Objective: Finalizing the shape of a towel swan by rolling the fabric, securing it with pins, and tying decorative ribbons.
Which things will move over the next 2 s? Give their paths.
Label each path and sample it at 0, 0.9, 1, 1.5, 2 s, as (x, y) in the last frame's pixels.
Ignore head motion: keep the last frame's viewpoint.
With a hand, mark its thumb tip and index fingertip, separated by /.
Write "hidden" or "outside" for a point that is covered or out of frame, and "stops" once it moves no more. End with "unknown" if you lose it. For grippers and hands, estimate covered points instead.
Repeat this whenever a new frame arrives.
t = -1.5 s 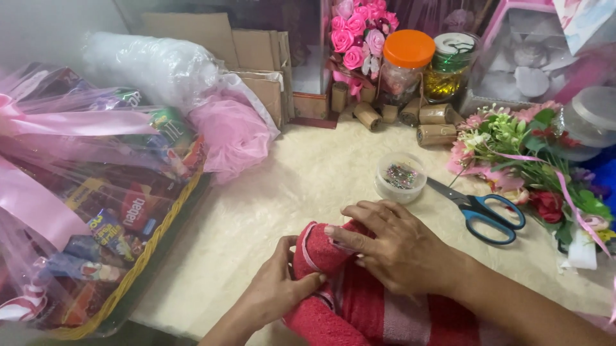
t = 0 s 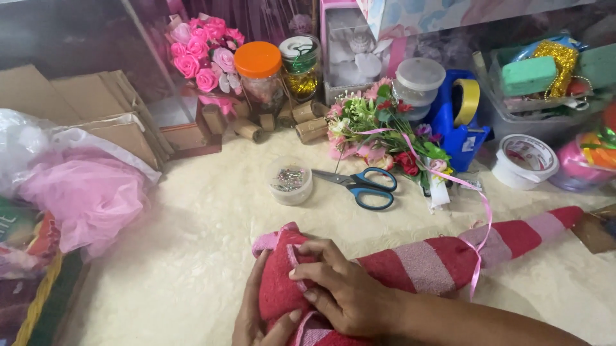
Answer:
red and pink striped towel: (322, 293) (320, 296) (321, 295) (342, 284) (337, 284)
left hand: (301, 313)/(268, 253) (289, 309)/(270, 239) (297, 309)/(282, 236) (339, 293)/(318, 236) (323, 331)/(314, 268)
right hand: (307, 292)/(292, 276) (328, 342)/(317, 331) outside/(328, 327) (355, 303)/(340, 257) (353, 293)/(340, 252)

